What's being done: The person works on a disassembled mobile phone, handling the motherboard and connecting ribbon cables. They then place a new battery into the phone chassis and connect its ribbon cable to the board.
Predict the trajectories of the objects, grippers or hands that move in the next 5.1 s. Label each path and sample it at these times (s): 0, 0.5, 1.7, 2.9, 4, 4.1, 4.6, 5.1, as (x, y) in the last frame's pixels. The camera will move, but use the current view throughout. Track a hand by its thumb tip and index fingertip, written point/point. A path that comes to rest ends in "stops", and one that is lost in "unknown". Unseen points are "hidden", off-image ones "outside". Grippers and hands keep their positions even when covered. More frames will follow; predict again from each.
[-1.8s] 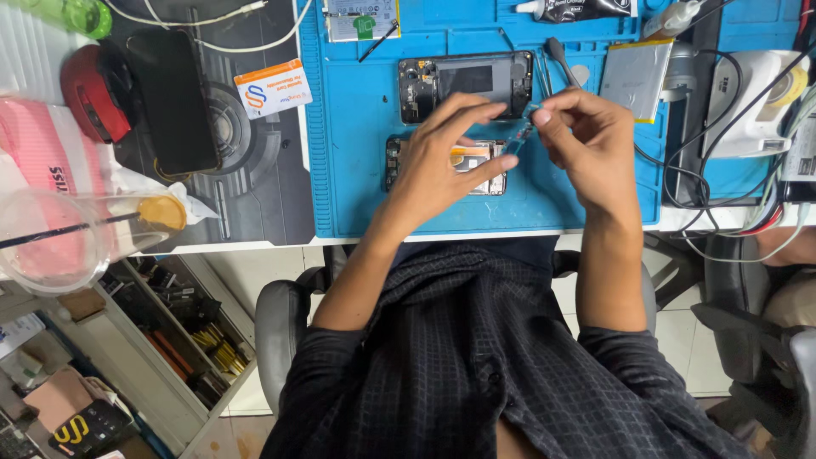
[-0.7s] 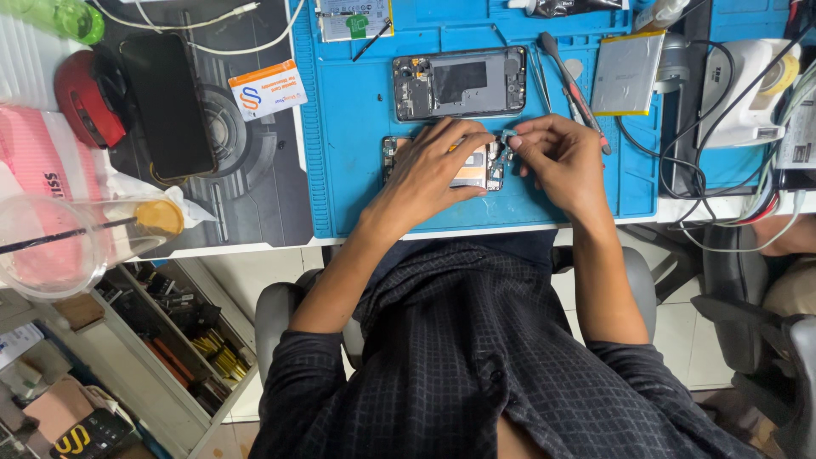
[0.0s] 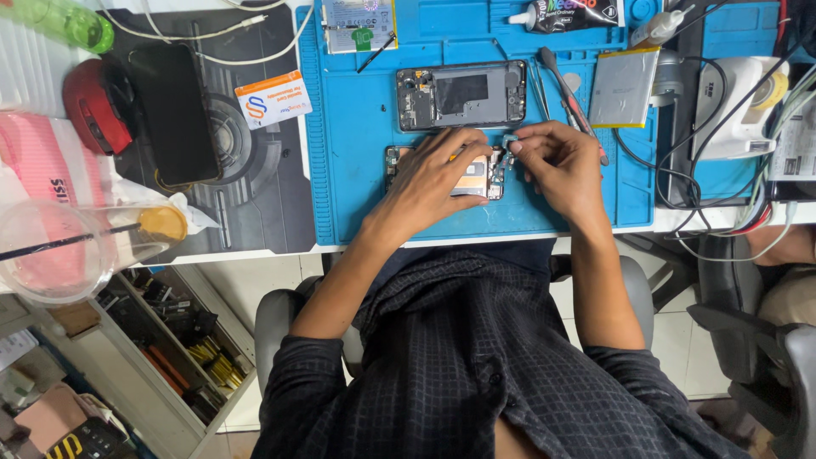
left hand: (482, 206)/(485, 153) (488, 206)/(496, 173) stops
right hand: (513, 147)/(516, 136) (515, 149)/(519, 141) (507, 153)/(508, 147) (503, 153)/(508, 143) (507, 186)/(510, 162) stops

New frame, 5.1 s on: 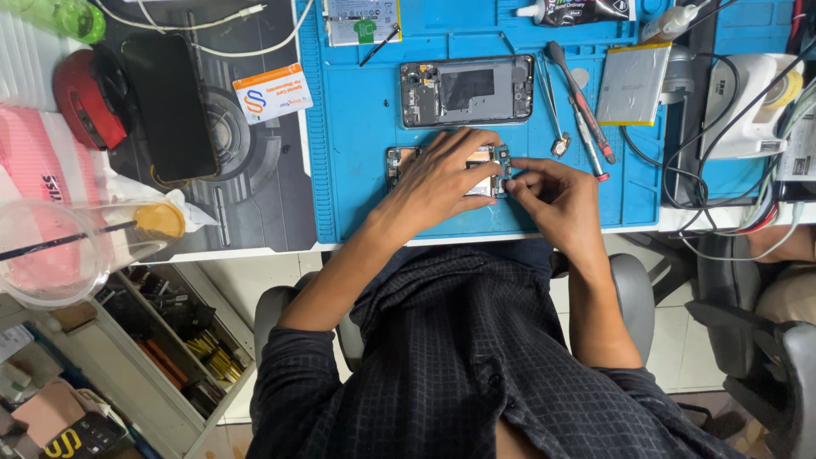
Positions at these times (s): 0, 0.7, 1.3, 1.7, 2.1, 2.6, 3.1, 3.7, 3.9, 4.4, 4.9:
left hand: (491, 208)/(495, 174) (489, 205)/(494, 174) (491, 205)/(495, 163) (490, 205)/(491, 171) (490, 207)/(493, 165) (491, 206)/(500, 168) (489, 206)/(501, 165) (491, 207)/(496, 149) (494, 206)/(491, 153) (493, 205)/(497, 147) (493, 202)/(488, 147)
right hand: (512, 186)/(513, 161) (505, 185)/(512, 164) (502, 192)/(508, 164) (503, 185)/(511, 162) (500, 184)/(510, 161) (507, 179)/(513, 163) (502, 185)/(510, 174) stops

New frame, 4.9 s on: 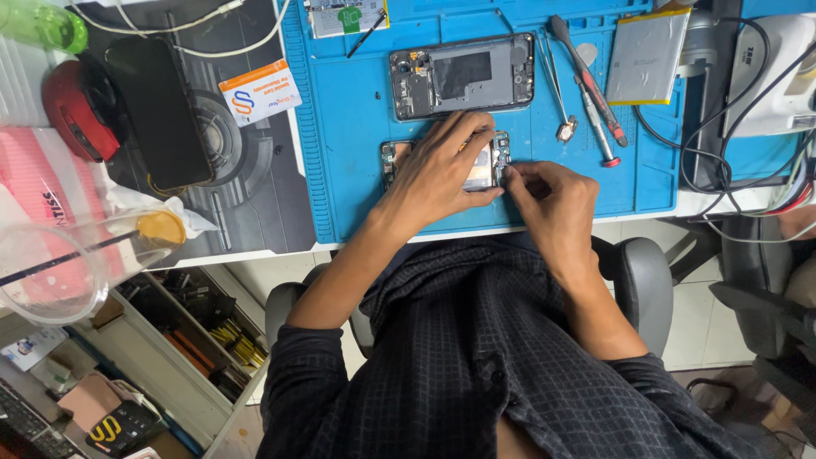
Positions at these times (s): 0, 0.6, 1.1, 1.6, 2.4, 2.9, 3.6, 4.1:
left hand: (497, 193)/(490, 135) (495, 195)/(491, 141) (491, 195)/(492, 143) (491, 197)/(493, 140) (491, 196)/(494, 145) (489, 170)/(484, 146) (487, 159)/(497, 148) (494, 172)/(500, 159)
right hand: (509, 172)/(515, 167) (506, 178)/(513, 158) (500, 183)/(508, 161) (499, 189)/(507, 160) stops

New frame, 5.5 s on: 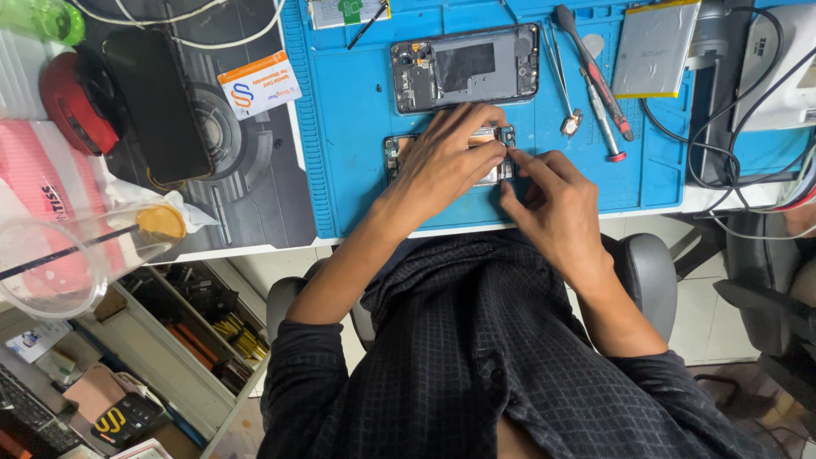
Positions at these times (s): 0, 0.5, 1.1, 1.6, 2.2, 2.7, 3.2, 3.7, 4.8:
left hand: (501, 164)/(497, 156) (494, 161)/(495, 154) (495, 162)/(500, 151) (491, 161)/(498, 152) (492, 154)/(497, 137) (498, 155)/(506, 140) (501, 151)/(505, 139) (500, 151)/(508, 134) (493, 160)/(500, 153)
right hand: (503, 188)/(512, 150) (501, 192)/(505, 138) (502, 192)/(506, 144) (507, 191)/(511, 150) (502, 183)/(519, 137) (499, 184)/(529, 140) (500, 180)/(543, 132) (515, 174)/(554, 129) (519, 170)/(523, 150)

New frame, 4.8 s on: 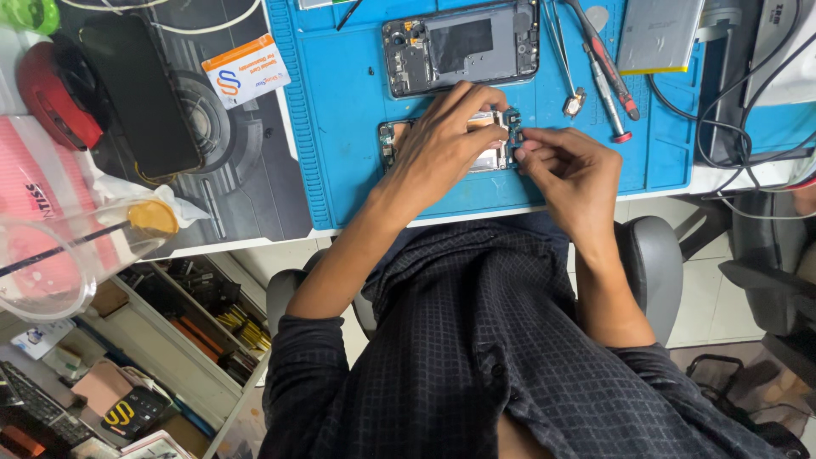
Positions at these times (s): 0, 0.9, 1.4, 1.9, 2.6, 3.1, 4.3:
small blue charging-port circuit board: (514, 135) (512, 133) (512, 131) (508, 131) (508, 133) (510, 138) (497, 175)
open phone chassis with motherboard and ribbon cables: (446, 145) (446, 145) (446, 145) (446, 145) (446, 145) (446, 154) (477, 185)
left hand: (494, 144)/(501, 136) (501, 148)/(500, 136) (500, 146)/(499, 137) (492, 144)/(513, 122) (495, 130)/(506, 79) (518, 129)/(508, 108) (474, 174)/(473, 146)
right hand: (521, 153)/(526, 132) (516, 153)/(523, 132) (510, 154)/(519, 131) (510, 162)/(516, 133) (503, 168)/(521, 146) (502, 170)/(525, 149) (540, 174)/(560, 141)

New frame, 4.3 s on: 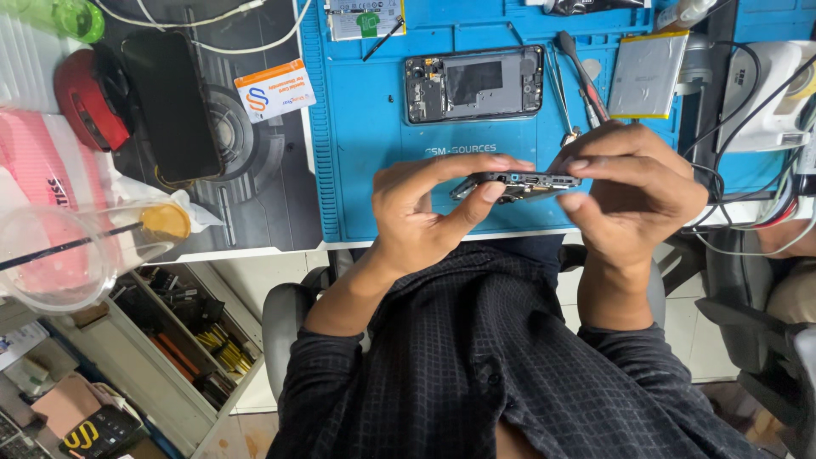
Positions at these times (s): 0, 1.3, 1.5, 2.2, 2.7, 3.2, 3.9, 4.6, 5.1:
small blue charging-port circuit board: (523, 186) (531, 184) (529, 171) (522, 145) (524, 151) (534, 175) (537, 183) (528, 189) (527, 196)
open phone chassis with motherboard and ribbon cables: (513, 190) (513, 193) (510, 192) (510, 187) (509, 191) (515, 202) (521, 233) (513, 232) (509, 224)
left hand: (503, 184)/(504, 160) (521, 192)/(508, 153) (507, 175)/(502, 148) (499, 158)/(499, 118) (502, 154)/(497, 131) (510, 177)/(501, 138) (512, 203)/(507, 164) (504, 199)/(497, 164) (504, 203)/(490, 170)
right hand: (558, 188)/(576, 161) (540, 183)/(559, 162) (543, 171)/(557, 151) (562, 146)/(562, 132) (558, 153)/(560, 136) (578, 185)/(580, 152) (591, 196)/(592, 163) (572, 199)/(583, 173) (574, 206)/(584, 178)

